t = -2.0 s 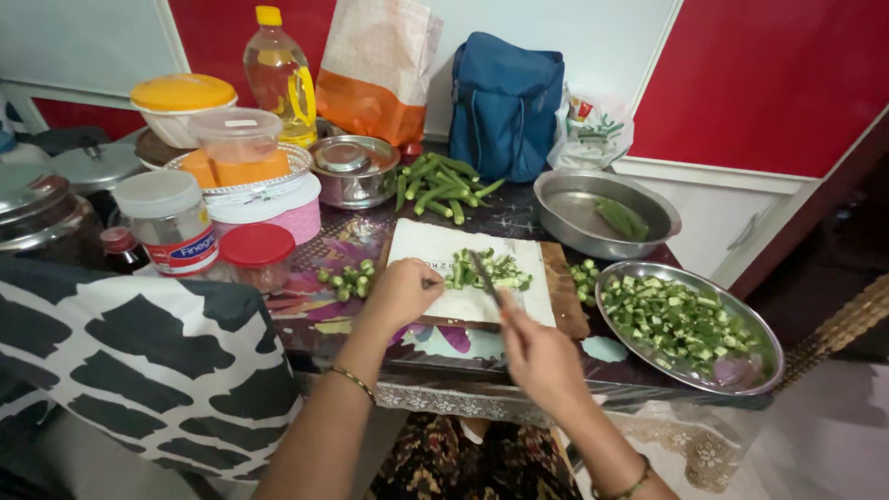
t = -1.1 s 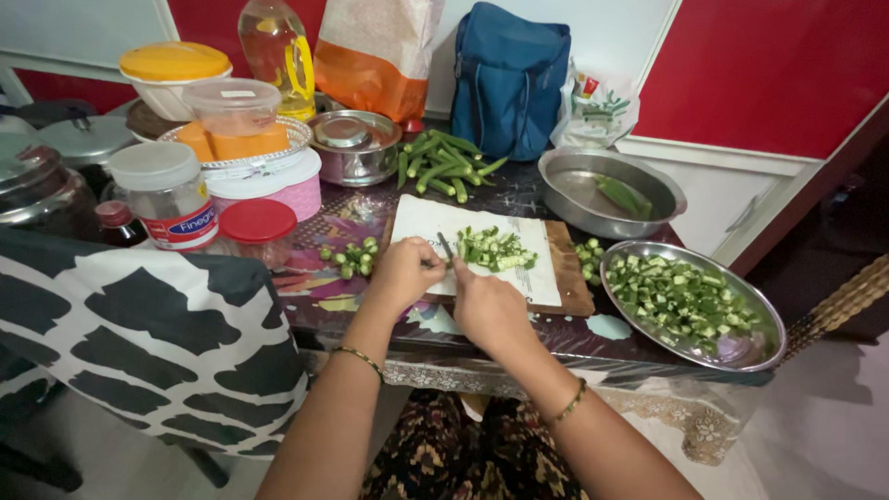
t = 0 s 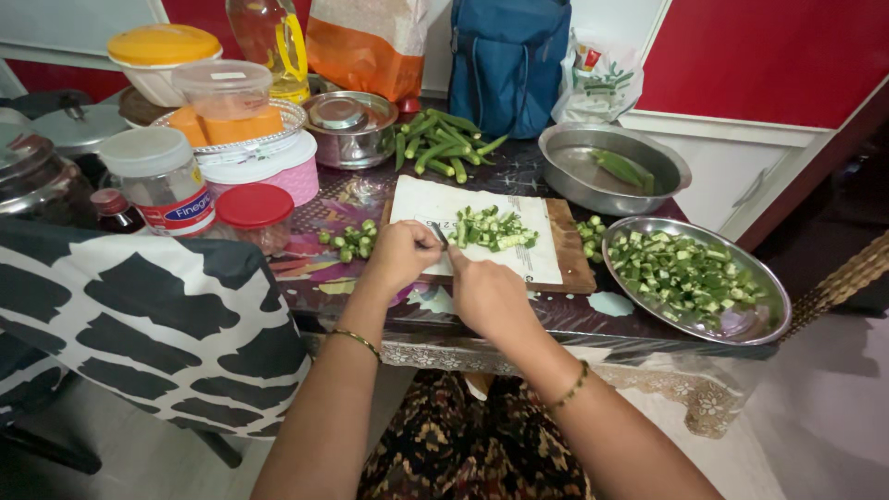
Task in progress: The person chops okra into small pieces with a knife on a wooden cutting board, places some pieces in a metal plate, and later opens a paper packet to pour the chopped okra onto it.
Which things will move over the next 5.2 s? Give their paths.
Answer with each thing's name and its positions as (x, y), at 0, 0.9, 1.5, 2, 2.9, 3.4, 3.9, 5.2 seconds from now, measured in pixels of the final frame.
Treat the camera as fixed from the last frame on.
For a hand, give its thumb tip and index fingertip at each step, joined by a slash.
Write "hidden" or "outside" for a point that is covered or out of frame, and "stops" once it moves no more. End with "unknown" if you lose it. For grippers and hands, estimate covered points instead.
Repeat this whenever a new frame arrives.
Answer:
orange-handled knife: (447, 246) (446, 256) (462, 280) (443, 250) (446, 252) (438, 243) (460, 275) (436, 252)
left hand: (436, 252)/(434, 247) (425, 251)/(424, 249) (428, 246)/(430, 244) (422, 247)/(422, 245) stops
right hand: (460, 270)/(454, 249) (463, 293)/(454, 261) (484, 324)/(478, 293) (462, 288)/(452, 252) (462, 283)/(456, 257) (451, 272)/(445, 248) (496, 317)/(478, 285) (462, 293)/(447, 254)

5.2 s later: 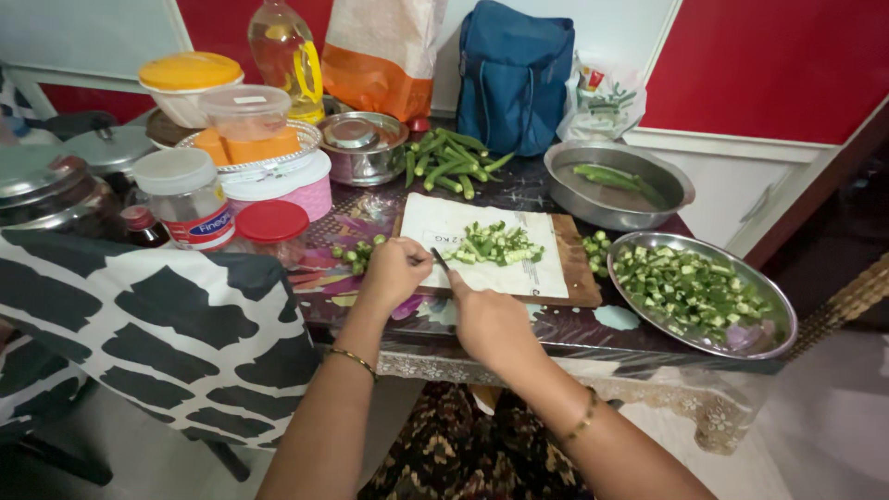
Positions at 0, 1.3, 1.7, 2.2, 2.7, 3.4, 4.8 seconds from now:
orange-handled knife: (446, 268) (451, 279) (442, 276) (466, 289) (567, 250) (589, 244) (595, 336)
partly sliced okra pod: (431, 258) (432, 262) (429, 262) (437, 255) (447, 245) hidden hidden
left hand: (429, 262)/(426, 259) (421, 264)/(418, 262) (421, 266)/(418, 264) (423, 259)/(420, 256) (448, 253)/(443, 245) (477, 228)/(476, 211) (574, 207)/(571, 202)
right hand: (471, 308)/(457, 270) (469, 313)/(459, 284) (461, 310)/(452, 282) (495, 323)/(478, 292) (575, 283)/(576, 251) (592, 273)/(597, 243) (596, 345)/(582, 334)

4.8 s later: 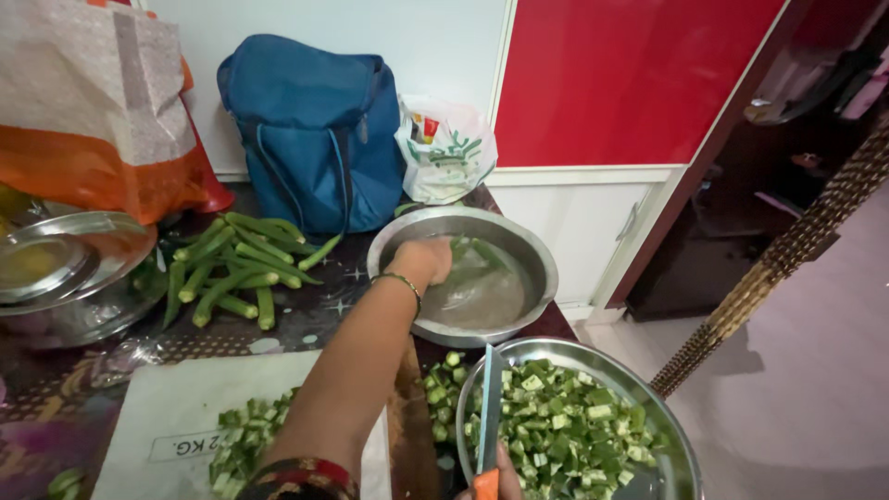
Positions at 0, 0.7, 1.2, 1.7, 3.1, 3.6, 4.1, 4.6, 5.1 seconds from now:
orange-handled knife: (488, 442) (491, 408) (486, 403) (482, 407) outside outside outside (200, 466) (192, 476)
long green okra pod: (456, 253) (470, 246) (435, 231) (401, 208) outside outside outside outside outside
left hand: (442, 273)/(439, 263) (486, 241)/(486, 236) (477, 239)/(471, 242) (472, 180)/(475, 170) outside/(200, 492) outside/(200, 487) outside/(177, 490) outside outside
right hand: (490, 455)/(473, 441) (501, 416)/(476, 438) (488, 469)/(498, 401) (482, 469)/(493, 403) outside outside outside outside/(236, 485) outside/(228, 477)

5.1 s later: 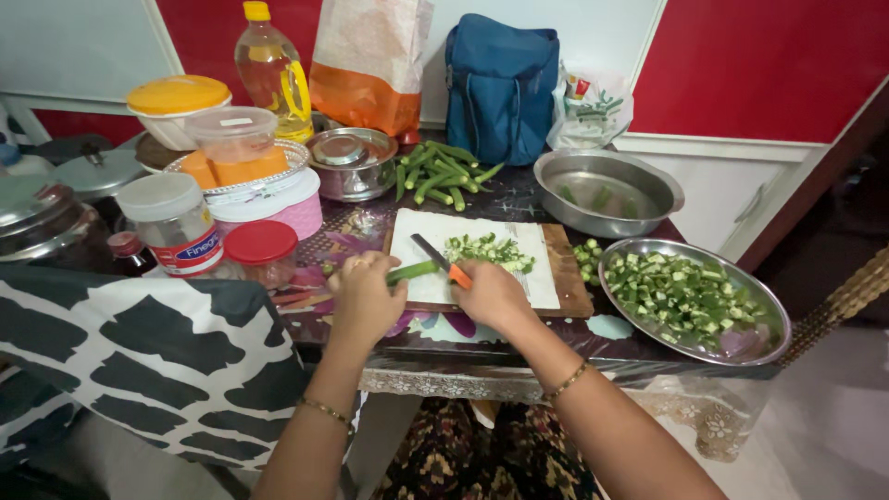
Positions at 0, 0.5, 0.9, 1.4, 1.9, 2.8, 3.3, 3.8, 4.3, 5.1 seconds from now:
orange-handled knife: (443, 264) (565, 227) (582, 227) (493, 270) (461, 287) (476, 316) (540, 313) (501, 309) (591, 304) (604, 243)
long green okra pod: (407, 272) (421, 275) (429, 278) (430, 280) (426, 283) (427, 273) (396, 282) (398, 282) (389, 281) (385, 250)
okra stem cap: hidden hidden hidden hidden hidden (465, 292) (500, 279) (500, 279) (563, 268) hidden
left hand: (402, 283)/(395, 265) (418, 282)/(422, 272) (433, 288)/(434, 273) (438, 283)/(439, 273) (441, 286)/(439, 278) (438, 279)/(436, 258) (478, 295)/(474, 287) (469, 294)/(471, 292) (467, 294)/(458, 289) (390, 262)/(369, 240)
right hand: (453, 291)/(458, 273) (560, 255)/(575, 253) (584, 252)/(589, 260) (515, 293)/(507, 285) (477, 326)/(472, 295) (505, 359)/(494, 322) (561, 351)/(551, 315) (519, 341)/(512, 305) (599, 325)/(601, 302) (589, 275)/(605, 272)

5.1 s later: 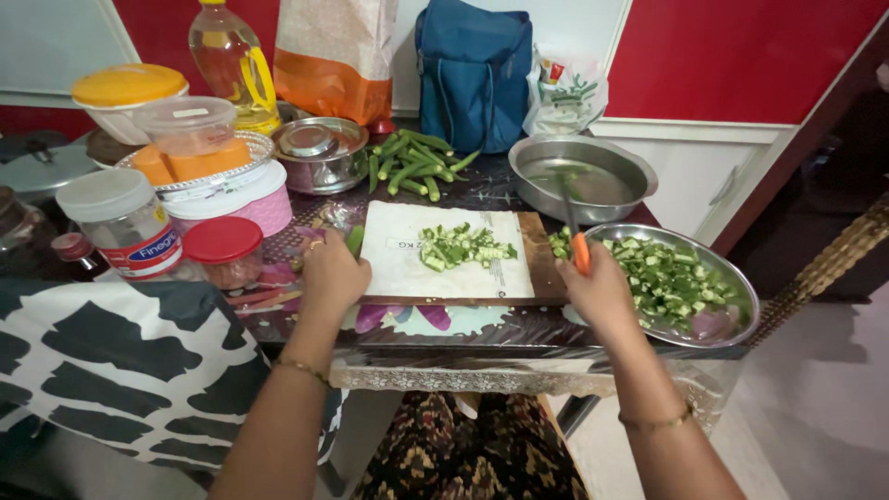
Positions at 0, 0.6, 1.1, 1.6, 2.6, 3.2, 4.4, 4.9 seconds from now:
orange-handled knife: (574, 229) (527, 196) (522, 192) (622, 148) (740, 177) (720, 209) (687, 221) (718, 216)
white printed paper packet: (444, 251) (443, 253) (440, 243) (524, 191) (653, 186) (665, 175) (668, 148) (578, 139)
long green okra pod: (353, 244) (361, 216) (353, 210) (418, 142) (543, 152) (548, 151) (539, 144) (451, 139)
small heap of chopped okra: (464, 246) (464, 246) (460, 244) (542, 197) (671, 199) (654, 229) hidden hidden
left hand: (359, 256)/(336, 235) (360, 242)/(356, 235) (379, 243)/(367, 227) (453, 176)/(444, 157) (572, 158)/(567, 144) (579, 155)/(573, 142) (572, 144)/(560, 130) (488, 148)/(487, 135)
right hand: (559, 262)/(575, 258) (516, 231)/(519, 227) (513, 232)/(519, 220) (602, 198)/(608, 182) (754, 200)/(760, 186) (721, 222)/(704, 206) (714, 237)/(688, 217) (740, 244)/(732, 220)

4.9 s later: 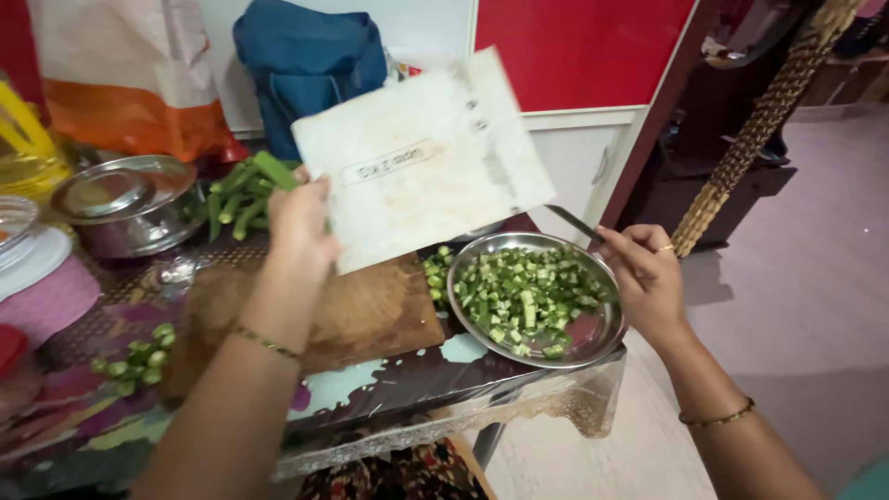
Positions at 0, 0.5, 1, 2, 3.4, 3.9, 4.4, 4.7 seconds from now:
orange-handled knife: (583, 228) (513, 238) (513, 249) (463, 257) (372, 276) (324, 288) (304, 295) (301, 290)
white printed paper packet: (420, 161) (273, 293) (236, 319) (241, 332) stops
long green okra pod: (278, 174) (145, 263) (173, 265) (251, 299) (310, 310) (314, 308) stops
left hand: (327, 178)/(325, 163) (191, 277)/(190, 266) (197, 285)/(194, 268) (262, 290)/(259, 303) (304, 299)/(294, 321) (312, 309)/(306, 308) (308, 308)/(308, 297) (310, 310)/(315, 298)
right hand: (609, 255)/(596, 232) (532, 258)/(528, 236) (530, 264)/(538, 258) (473, 303)/(475, 278) (381, 303)/(394, 276) (342, 302)/(336, 295) (316, 303)/(309, 295) (314, 301)/(311, 302)

